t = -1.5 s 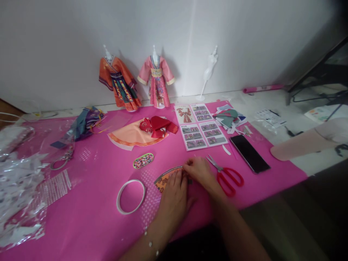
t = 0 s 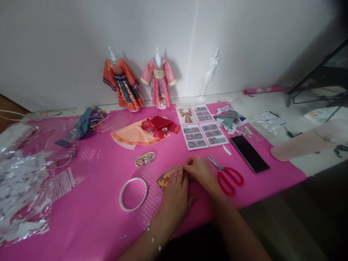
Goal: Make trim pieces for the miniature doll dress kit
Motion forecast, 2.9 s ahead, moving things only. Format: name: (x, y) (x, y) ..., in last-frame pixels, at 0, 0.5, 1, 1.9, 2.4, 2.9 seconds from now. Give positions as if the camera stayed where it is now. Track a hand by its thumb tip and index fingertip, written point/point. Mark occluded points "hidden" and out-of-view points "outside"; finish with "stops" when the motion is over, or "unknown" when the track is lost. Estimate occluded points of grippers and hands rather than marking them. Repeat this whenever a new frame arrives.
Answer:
right hand: (187, 166)/(188, 172) (187, 166)/(187, 170) (188, 165)/(187, 168) (185, 163)/(185, 163) (188, 161)/(187, 161) (188, 162)/(188, 161)

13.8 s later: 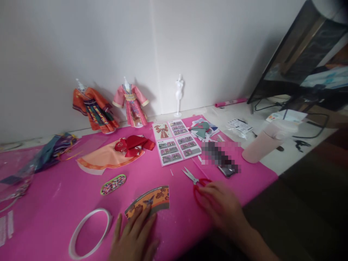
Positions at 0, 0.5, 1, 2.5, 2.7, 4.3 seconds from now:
white tape roll: (90, 233) (90, 233) (90, 233) (125, 246) (135, 247) outside
left hand: (154, 235)/(157, 216) (161, 240)/(162, 217) (162, 241)/(163, 218) outside outside outside
right hand: (206, 197)/(200, 191) (166, 214)/(164, 215) (167, 202)/(160, 193) (158, 222)/(158, 225) (151, 235)/(145, 235) unknown

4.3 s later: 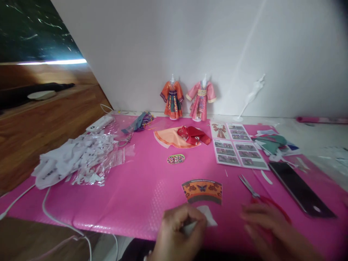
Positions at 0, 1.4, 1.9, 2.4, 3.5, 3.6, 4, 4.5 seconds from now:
white tape roll: (197, 220) (186, 209) (186, 215) (190, 219) (194, 219) stops
red-handled scissors: (261, 201) (242, 240) (233, 243) (222, 247) (221, 250) (221, 250) (221, 250) (227, 253)
left hand: (199, 220)/(204, 229) (191, 204)/(192, 201) (191, 209)/(193, 213) (197, 213)/(198, 216) (197, 215)/(197, 216) (196, 215)/(197, 216) (197, 217)/(197, 217) (199, 216)/(200, 217)

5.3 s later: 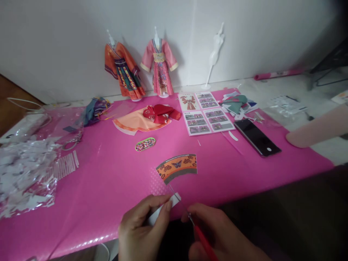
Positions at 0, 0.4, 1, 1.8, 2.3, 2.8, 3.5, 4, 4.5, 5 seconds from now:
white tape roll: (162, 210) (161, 210) (162, 209) (162, 210) (162, 212) (162, 213) (159, 214) (129, 171) stops
red-handled scissors: (196, 227) (196, 227) (196, 227) (197, 227) (197, 228) (198, 228) (199, 225) (209, 200) (207, 201) (204, 201)
thin snippet of tape: hidden hidden hidden hidden hidden hidden hidden (183, 187) (178, 191) (176, 190)
left hand: (168, 203)/(170, 202) (167, 203)/(170, 202) (168, 202)/(170, 201) (167, 204)/(169, 202) (167, 203)/(170, 203) (169, 204)/(172, 204) (166, 205)/(170, 208) (137, 168)/(137, 161) (157, 188)/(162, 189) (176, 203)/(178, 205)
right hand: (186, 260)/(184, 230) (187, 260)/(185, 232) (185, 255)/(186, 229) (186, 260)/(185, 230) (187, 253)/(184, 233) (187, 254)/(187, 232) (191, 246)/(192, 230) (210, 211)/(201, 195) (212, 208)/(201, 200) (212, 208)/(198, 201)

